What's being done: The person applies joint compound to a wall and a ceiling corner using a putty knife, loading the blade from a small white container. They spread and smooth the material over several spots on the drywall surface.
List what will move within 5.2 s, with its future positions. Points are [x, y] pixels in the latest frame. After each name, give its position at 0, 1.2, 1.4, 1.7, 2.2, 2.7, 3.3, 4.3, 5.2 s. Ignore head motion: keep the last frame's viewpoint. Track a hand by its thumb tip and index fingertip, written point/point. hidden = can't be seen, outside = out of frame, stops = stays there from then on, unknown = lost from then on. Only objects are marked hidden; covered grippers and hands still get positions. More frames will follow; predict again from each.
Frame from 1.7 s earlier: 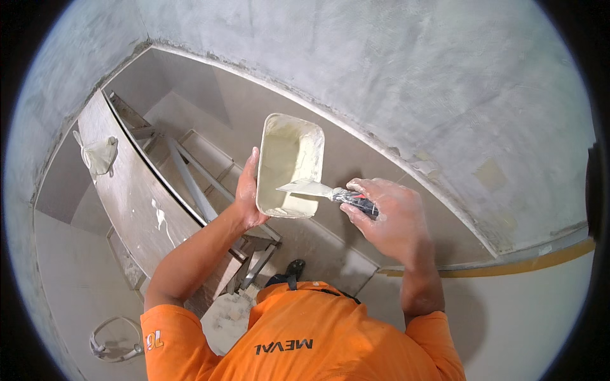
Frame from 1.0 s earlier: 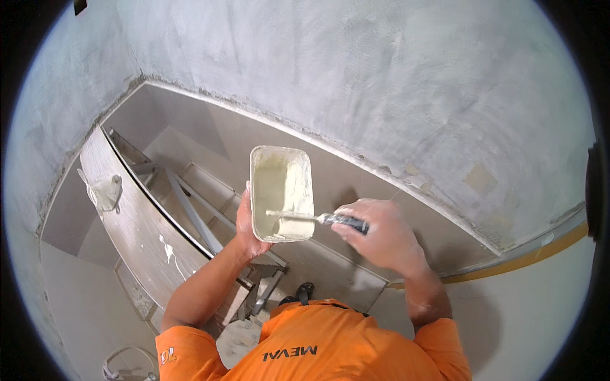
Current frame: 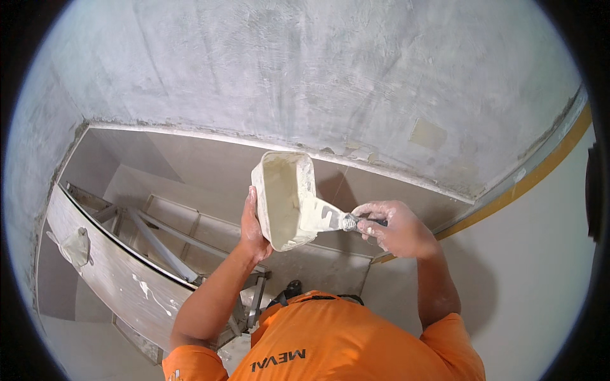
white plastic tub of joint compound: [284, 200] [308, 214] [305, 215] [302, 211] [294, 216] [295, 210] [293, 212] [295, 216] [285, 208]
putty knife with red and black handle: [343, 221] [358, 234] [356, 231] [399, 176] [433, 184] [368, 219] [368, 191] [433, 178] [436, 185]
left hand: [252, 187]/[284, 184] [273, 197]/[311, 201] [269, 198]/[305, 201] [267, 193]/[306, 196] [261, 199]/[294, 198] [264, 194]/[295, 193] [262, 196]/[294, 195] [265, 198]/[296, 199] [264, 197]/[289, 195]
right hand: [361, 224]/[356, 220] [373, 252]/[376, 231] [370, 243]/[376, 224] [406, 188]/[412, 183] [437, 190]/[444, 195] [366, 225]/[362, 231] [364, 199]/[360, 201] [440, 183]/[452, 191] [441, 190]/[447, 199]

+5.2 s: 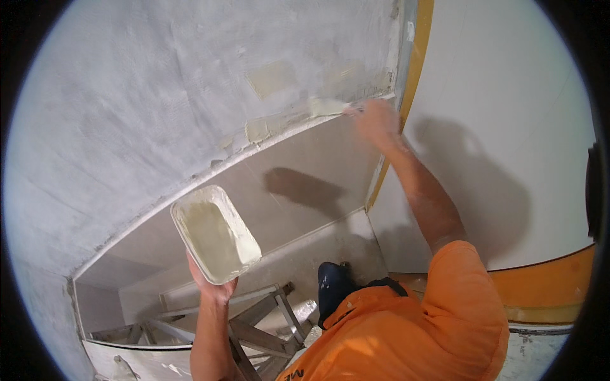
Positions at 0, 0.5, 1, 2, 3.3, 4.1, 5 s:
white plastic tub of joint compound: [215, 234] [217, 231] [196, 237] [161, 240] [183, 235] [187, 235] [187, 231]
putty knife with red and black handle: [342, 109] [346, 137] [280, 156] [238, 193] [325, 107] [316, 112] [388, 81]
left hand: [193, 239]/[210, 222] [192, 234]/[210, 216] [179, 252]/[193, 232] [148, 256]/[158, 232] [160, 246]/[175, 223] [165, 246]/[178, 225] [167, 240]/[185, 222]
right hand: [349, 110]/[365, 113] [340, 143]/[343, 155] [271, 172]/[278, 171] [241, 216]/[250, 213] [303, 127]/[316, 122] [293, 141]/[302, 136] [380, 91]/[383, 100]

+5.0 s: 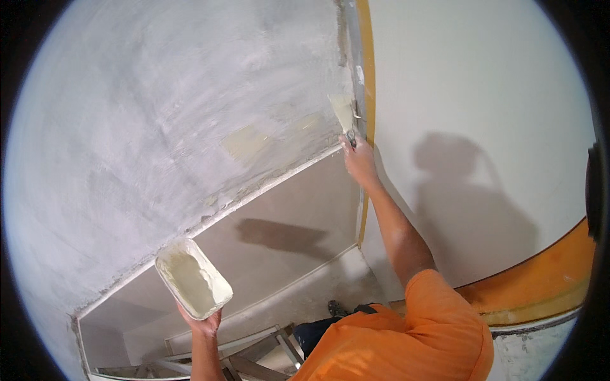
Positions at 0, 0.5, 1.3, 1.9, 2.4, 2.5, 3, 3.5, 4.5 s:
white plastic tub of joint compound: [193, 278] [232, 236] [251, 233] [243, 233] [241, 235] [241, 236] [244, 230] [241, 233] [237, 234]
putty knife with red and black handle: [347, 126] [332, 166] [348, 182] [327, 166] [335, 91] [326, 114] [343, 116] [324, 195] [351, 114]
left hand: [176, 286]/[190, 270] [209, 241]/[227, 227] [225, 231]/[248, 217] [218, 236]/[236, 221] [220, 234]/[235, 221] [219, 236]/[233, 222] [218, 236]/[233, 220] [218, 239]/[233, 223] [213, 239]/[228, 223]
right hand: [341, 137]/[345, 143] [332, 183]/[342, 172] [345, 205]/[359, 191] [326, 187]/[339, 173] [325, 125]/[341, 117] [325, 143]/[338, 135] [335, 155]/[350, 138] [328, 216]/[337, 206] [340, 144]/[355, 134]

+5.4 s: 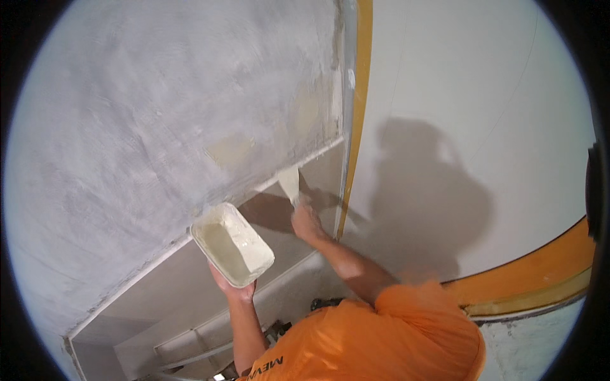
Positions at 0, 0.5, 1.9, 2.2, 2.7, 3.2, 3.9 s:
white plastic tub of joint compound: [232, 245] [243, 248] hidden [232, 252] [230, 241] [223, 239] [231, 230]
putty knife with red and black handle: [293, 193] [325, 123] [348, 173] [315, 194] [306, 133] [272, 107] [331, 53]
right hand: [297, 205]/[302, 193] [318, 154]/[330, 142] [341, 186]/[342, 189] [311, 202]/[316, 209] [314, 144]/[313, 151] [271, 117]/[279, 139] [320, 89]/[332, 66]

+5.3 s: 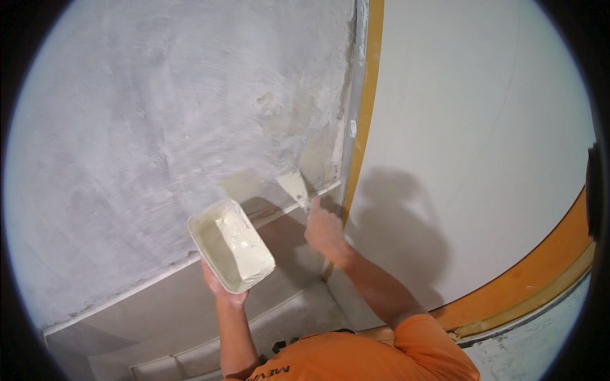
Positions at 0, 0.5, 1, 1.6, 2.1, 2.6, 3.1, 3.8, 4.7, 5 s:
white plastic tub of joint compound: [231, 245] [228, 248] [225, 246] [232, 246] [210, 254] [227, 252] [215, 254] [221, 254] [223, 255] [205, 262]
putty knife with red and black handle: [302, 199] [290, 162] [298, 114] [310, 211] [279, 174] [308, 227] [280, 211] [273, 276] [269, 276] [293, 289]
left hand: [205, 252]/[219, 234] [202, 251]/[215, 232] [198, 251]/[216, 233] [199, 255]/[216, 235] [183, 269]/[193, 246] [195, 262]/[209, 242] [187, 265]/[201, 244] [198, 272]/[209, 253] [204, 273]/[213, 251] [191, 280]/[196, 257]
right hand: [314, 216]/[317, 200] [300, 187]/[304, 172] [313, 148]/[316, 134] [310, 235]/[320, 220] [281, 193]/[286, 184] [311, 238]/[312, 239] [286, 230]/[292, 228] [282, 288]/[281, 283] [282, 277]/[276, 291] [306, 288]/[305, 293]

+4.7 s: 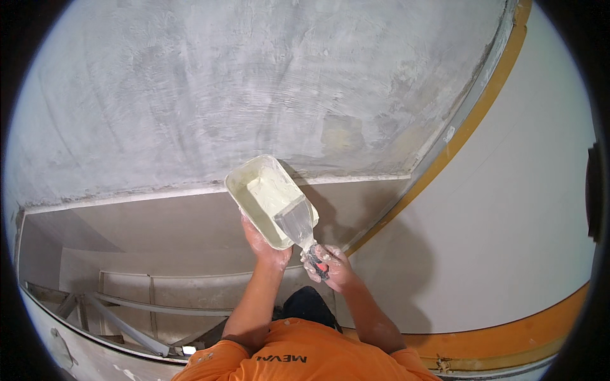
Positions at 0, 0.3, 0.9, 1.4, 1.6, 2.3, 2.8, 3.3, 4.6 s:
white plastic tub of joint compound: [270, 199] [247, 197] [261, 209] [254, 218] [251, 219] [225, 230] [227, 233] [233, 231] [218, 225]
putty knife with red and black handle: [307, 241] [320, 263] [272, 196] [264, 211] [274, 234] [271, 254] [271, 251] [257, 253] [307, 174]
left hand: [242, 209]/[261, 190] [223, 210]/[239, 189] [227, 209]/[253, 193] [218, 218]/[242, 198] [212, 222]/[237, 203] [190, 239]/[213, 219] [194, 238]/[216, 220] [205, 230]/[222, 218] [189, 229]/[207, 213]
right hand: [320, 248]/[306, 258] [334, 268]/[329, 272] [291, 224]/[281, 203] [290, 236]/[276, 217] [296, 248]/[288, 235] [295, 266]/[285, 257] [296, 264]/[294, 259] [268, 242]/[269, 235] [318, 182]/[327, 176]

